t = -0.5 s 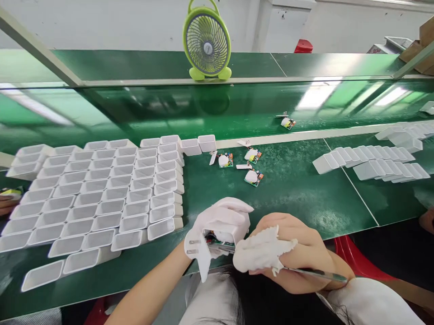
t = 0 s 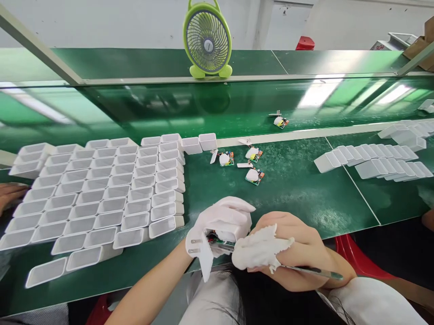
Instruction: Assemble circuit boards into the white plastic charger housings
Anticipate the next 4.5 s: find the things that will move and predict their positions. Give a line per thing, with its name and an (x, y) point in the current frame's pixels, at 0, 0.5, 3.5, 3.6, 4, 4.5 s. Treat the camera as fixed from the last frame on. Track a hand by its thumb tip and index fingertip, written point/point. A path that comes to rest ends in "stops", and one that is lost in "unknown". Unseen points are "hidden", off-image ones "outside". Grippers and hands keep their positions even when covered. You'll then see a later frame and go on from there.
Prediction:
metal tweezers: (281, 263) (279, 264) (298, 271) (290, 255) (264, 203) hidden
white charger housing with board and plug: (219, 237) (219, 237) (218, 236) (222, 232) (237, 207) (267, 116)
right hand: (254, 258)/(256, 271) (255, 258)/(258, 271) (268, 265)/(274, 275) unknown

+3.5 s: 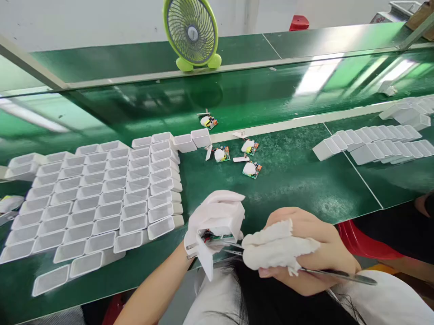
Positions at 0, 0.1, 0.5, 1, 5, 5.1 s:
metal tweezers: (295, 265) (287, 249) (260, 196) hidden hidden hidden
white charger housing with board and plug: (218, 232) (222, 227) (232, 203) (261, 103) (129, 135) (129, 135)
white plastic charger housing: (201, 137) (201, 137) (201, 137) (201, 134) (227, 226) (228, 228)
left hand: (230, 210)/(241, 201) (231, 211)/(236, 202) (252, 211)/(247, 184) (219, 148)/(215, 134) (247, 235)/(245, 196) (247, 236)/(246, 197)

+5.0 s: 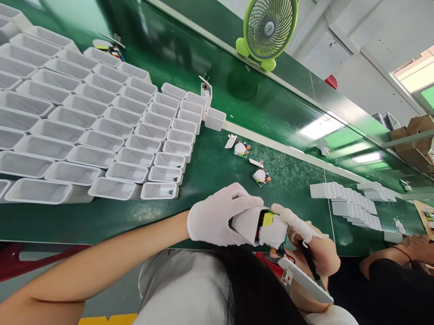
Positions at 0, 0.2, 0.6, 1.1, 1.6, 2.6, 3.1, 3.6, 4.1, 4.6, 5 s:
metal tweezers: hidden hidden (309, 263) (310, 234) (290, 247) (285, 235) (281, 234) (275, 230) (320, 222) (298, 212) (285, 205)
white plastic charger housing: (248, 224) (247, 226) (247, 228) (248, 226) (250, 229) (235, 187) (234, 187) (235, 189) (237, 186) (256, 206) (246, 203)
circuit board with plug cover: hidden hidden (270, 235) (259, 230) (247, 234) hidden hidden hidden hidden (250, 204) (237, 202)
left hand: (252, 239)/(263, 203) (253, 240)/(263, 204) (248, 241)/(263, 206) (252, 236)/(266, 206) (247, 231)/(252, 225) (248, 198)/(235, 194) (244, 197)/(231, 193) (241, 199)/(230, 191) (252, 200)/(235, 191) (253, 244)/(255, 176) (239, 200)/(252, 189)

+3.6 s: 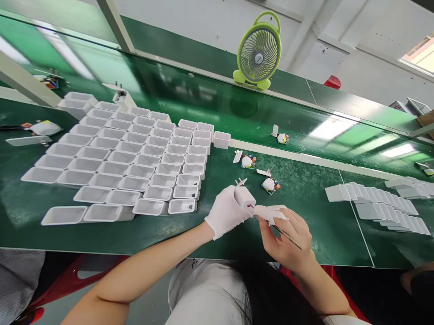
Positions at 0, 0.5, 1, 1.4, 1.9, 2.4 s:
metal tweezers: (281, 232) (320, 220) (301, 213) (290, 209) (321, 243) (307, 241)
white plastic charger housing: (245, 199) (244, 196) (263, 212) (253, 210) (258, 210) (258, 211)
circuit board with plug cover: hidden hidden (263, 212) (252, 211) (256, 211) (257, 212)
left hand: (251, 208)/(240, 201) (260, 207)/(244, 200) (264, 248)/(258, 185) (246, 207)/(259, 197) (256, 212)/(264, 202) (252, 215)/(265, 203)
right hand: (264, 215)/(257, 217) (301, 211)/(293, 210) (255, 220)/(262, 211) (272, 215)/(269, 215) (295, 233)/(304, 235) (286, 227)/(285, 231)

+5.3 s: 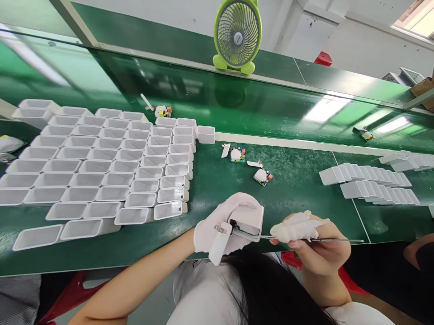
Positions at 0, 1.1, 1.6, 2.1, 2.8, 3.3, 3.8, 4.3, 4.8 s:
metal tweezers: (305, 238) (294, 239) (285, 242) (313, 252) (294, 242) (295, 238) (312, 213) hidden hidden
white plastic charger housing: (246, 221) (238, 220) (234, 216) (230, 211) (229, 206) (226, 205) hidden (265, 200) hidden
circuit board with plug cover: (243, 227) (244, 226) (243, 222) (242, 217) (238, 214) (239, 214) (238, 204) (248, 183) hidden
right hand: (288, 240)/(290, 239) (270, 239)/(269, 242) (269, 240)/(270, 245) (280, 239)/(290, 242) (276, 235)/(288, 234) (277, 232)/(285, 233) (287, 203)/(281, 212) (252, 187)/(260, 185) (275, 129)/(280, 125)

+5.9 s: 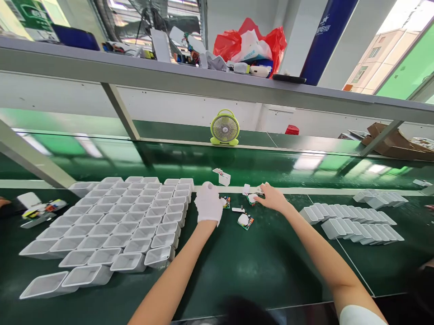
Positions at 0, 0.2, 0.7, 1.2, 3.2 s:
white plastic charger housing: (210, 199) (214, 203) (224, 216) (236, 247) hidden
circuit board with plug cover: (253, 197) (248, 193) (256, 199) (250, 238) (257, 243)
right hand: (255, 198)/(258, 192) (246, 195)/(250, 190) (257, 205)/(262, 200) (260, 262)/(257, 224) (254, 264)/(269, 241)

